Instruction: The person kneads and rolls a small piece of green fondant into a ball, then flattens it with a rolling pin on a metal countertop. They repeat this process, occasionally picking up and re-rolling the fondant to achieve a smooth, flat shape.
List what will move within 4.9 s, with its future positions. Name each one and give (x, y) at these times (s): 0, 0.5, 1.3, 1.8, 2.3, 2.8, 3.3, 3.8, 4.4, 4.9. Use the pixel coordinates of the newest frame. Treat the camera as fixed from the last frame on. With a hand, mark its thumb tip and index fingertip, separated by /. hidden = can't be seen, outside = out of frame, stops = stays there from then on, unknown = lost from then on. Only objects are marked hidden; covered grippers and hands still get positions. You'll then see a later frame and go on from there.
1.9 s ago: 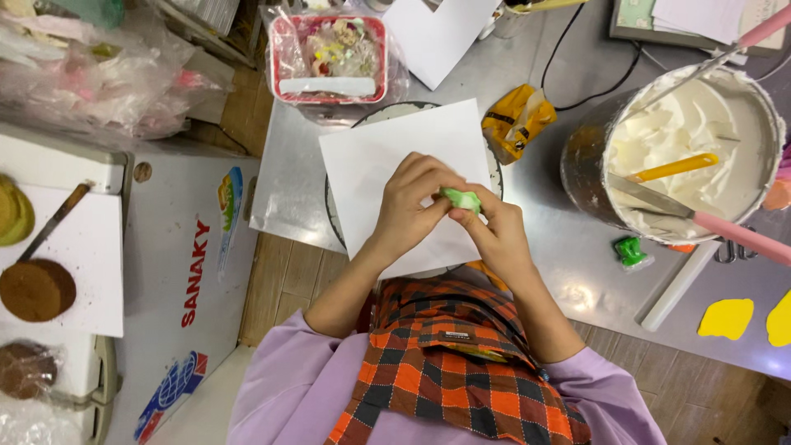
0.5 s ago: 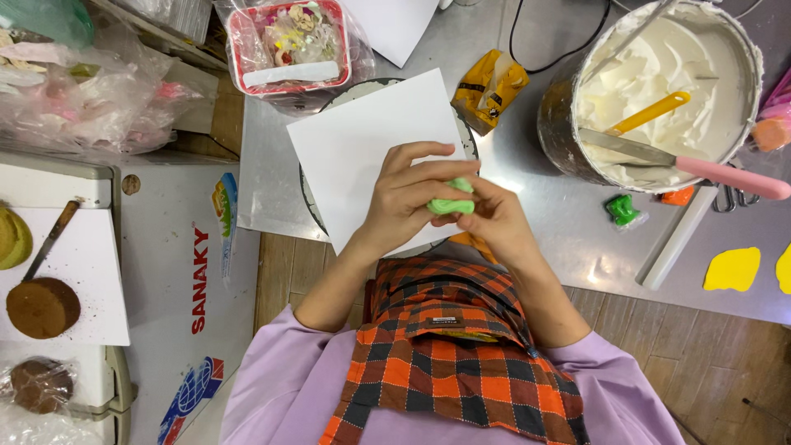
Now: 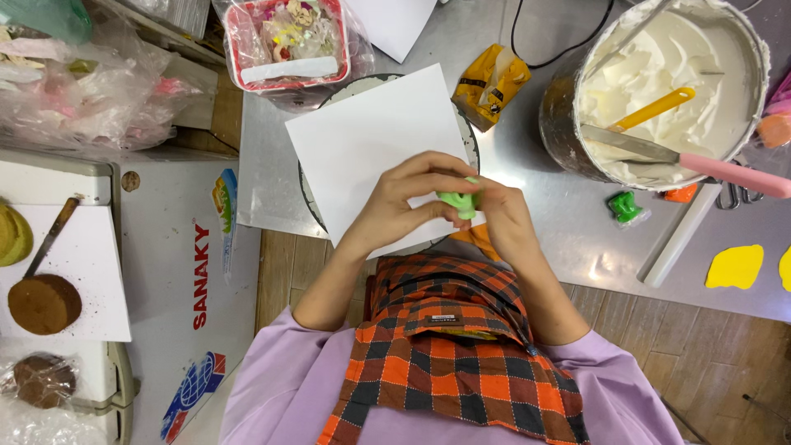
light green fondant piece: (460, 201) (455, 187) (412, 44) (389, 36) (400, 58) (406, 41) (433, 40) (428, 27) (421, 77) (520, 156)
left hand: (453, 213)/(471, 187) (440, 187)/(444, 154) (370, 51)/(401, 43) (396, 37)/(371, 20) (347, 43)/(364, 73) (400, 35)/(389, 9) (424, 48)/(420, 20) (402, 28)/(402, 3) (415, 64)/(410, 53) (524, 162)/(522, 143)
right hand: (481, 185)/(451, 192) (495, 160)/(469, 173) (456, 19)/(419, 10) (404, 39)/(387, 11) (421, 39)/(417, 66) (400, 67)/(388, 29) (435, 36)/(419, 56) (447, 25)/(432, 11) (433, 81)/(416, 99) (508, 173)/(509, 147)

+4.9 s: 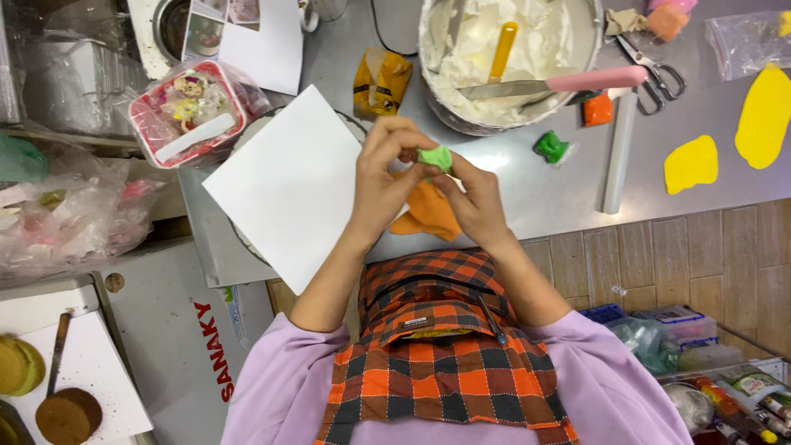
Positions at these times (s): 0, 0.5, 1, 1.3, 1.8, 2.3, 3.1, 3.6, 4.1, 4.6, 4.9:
light green fondant piece: (434, 158) (577, 158) (744, 151) (725, 155) (727, 140) (711, 146) (733, 166) (651, 202) (519, 232) (508, 221) (573, 194)
left hand: (435, 163)/(426, 147) (583, 175)/(577, 125) (726, 157)/(728, 123) (747, 145)/(738, 135) (735, 147)/(710, 135) (735, 158)/(752, 125) (754, 169)/(773, 146) (647, 210)/(659, 188) (558, 261)/(547, 200) (531, 232)/(511, 208) (575, 198)/(579, 164)
right hand: (432, 176)/(427, 153) (604, 168)/(580, 141) (779, 142)/(754, 123) (719, 168)/(711, 148) (765, 145)/(728, 120) (708, 133)/(685, 128) (747, 149)/(704, 119) (640, 195)/(671, 105) (512, 216)/(493, 209) (525, 242)/(505, 201) (572, 197)/(568, 184)

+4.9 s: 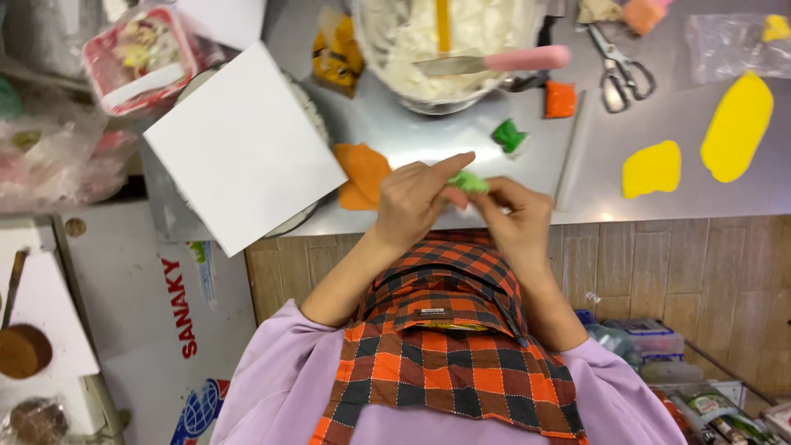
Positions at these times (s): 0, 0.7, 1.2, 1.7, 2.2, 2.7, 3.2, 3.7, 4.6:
light green fondant piece: (468, 184) (669, 116) (727, 94) (770, 78) (759, 106) (783, 104) (785, 104) (782, 109) (740, 101)
clear zip bag with yellow fondant: (739, 46) (739, 46) (679, 83) (709, 55) (680, 102) (705, 115) (702, 93) (686, 104) (668, 112)
left hand: (464, 188)/(465, 153) (675, 123)/(670, 112) (647, 91)/(619, 77) (668, 55)/(670, 26) (640, 81)/(630, 66) (660, 109)/(672, 97) (678, 80)/(688, 63) (679, 88)/(677, 65) (713, 86)/(722, 65)
right hand: (475, 189)/(472, 174) (698, 114)/(666, 93) (747, 66)/(737, 87) (743, 71)/(743, 69) (735, 107)/(729, 94) (749, 104)/(759, 96) (749, 109)/(750, 96) (740, 118)/(754, 105) (701, 103)/(711, 99)

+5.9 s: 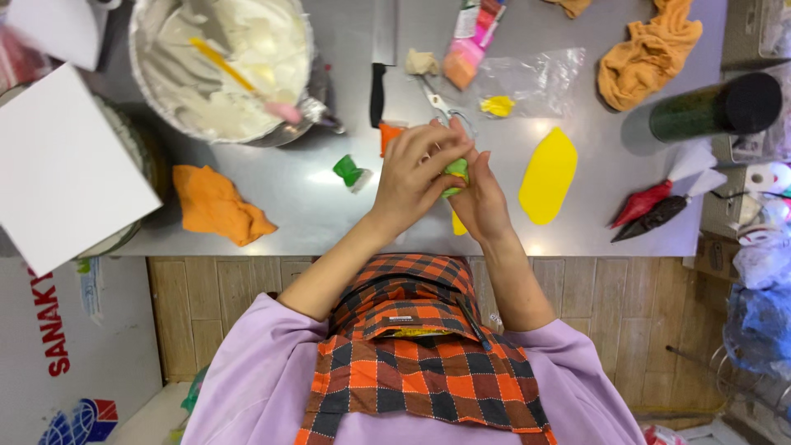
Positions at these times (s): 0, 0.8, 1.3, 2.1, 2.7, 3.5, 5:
light green fondant piece: (455, 174) (141, 236) (123, 246) (149, 231) (135, 229) (159, 218) hidden
left hand: (460, 183)/(458, 152) (161, 229)/(145, 213) (101, 263)/(74, 228) (135, 231)/(125, 206) (137, 236)/(145, 212) (136, 214)/(143, 200) (96, 382)/(22, 271)
right hand: (490, 149)/(452, 120) (118, 263)/(130, 192) (142, 237)/(147, 212) (153, 253)/(172, 228) (116, 276)/(155, 225) (164, 206)/(169, 211) (54, 348)/outside

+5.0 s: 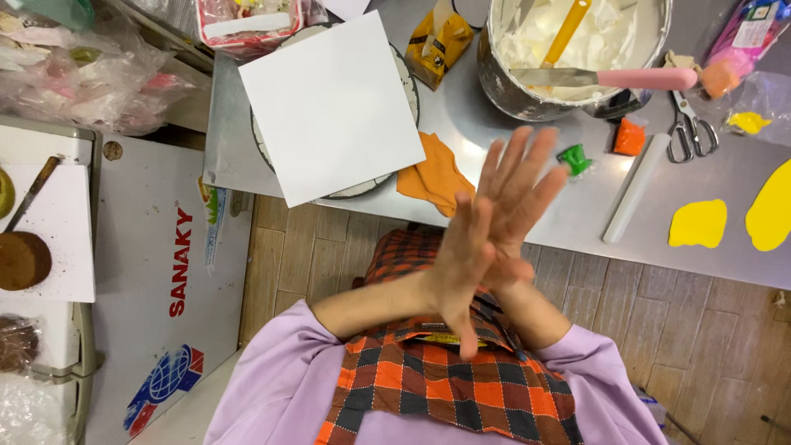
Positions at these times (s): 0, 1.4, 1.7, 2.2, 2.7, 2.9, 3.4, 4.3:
light green fondant piece: hidden (445, 262) (459, 258) (466, 246) (454, 232) (450, 227) (377, 189) (362, 71)
left hand: (469, 348)/(478, 234) (462, 289)/(442, 193) (401, 297)/(400, 189) (425, 291)/(442, 175) (475, 313)/(518, 192) (433, 250)/(419, 130) (404, 201)/(364, 92) (278, 50)/outside
right hand: (486, 310)/(495, 197) (488, 321)/(471, 210) (479, 277)/(500, 179) (490, 235)/(503, 144) (536, 251)/(533, 149) (478, 246)/(496, 158) (381, 198)/(378, 105) (388, 39)/(360, 21)

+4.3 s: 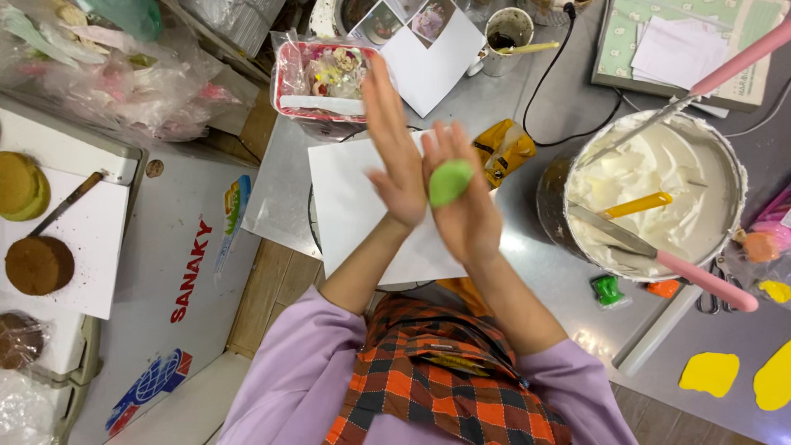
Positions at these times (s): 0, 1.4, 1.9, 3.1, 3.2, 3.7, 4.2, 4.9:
light green fondant piece: (450, 180) (424, 51) (427, 61) (537, 334) (525, 335) (503, 355) (499, 367) (632, 378)
left hand: (385, 166)/(370, 87) (414, 47)/(429, 36) (421, 54)/(425, 27) (536, 380)/(555, 329) (530, 393)/(556, 344) (514, 374)/(500, 352) (520, 399)/(547, 387) (618, 419)/(650, 376)
right hand: (492, 173)/(453, 124) (512, 150)/(478, 132) (505, 172)/(477, 152) (553, 317)/(531, 307) (550, 333)/(524, 315) (503, 360)/(509, 346) (503, 372)/(484, 348) (671, 399)/(614, 353)

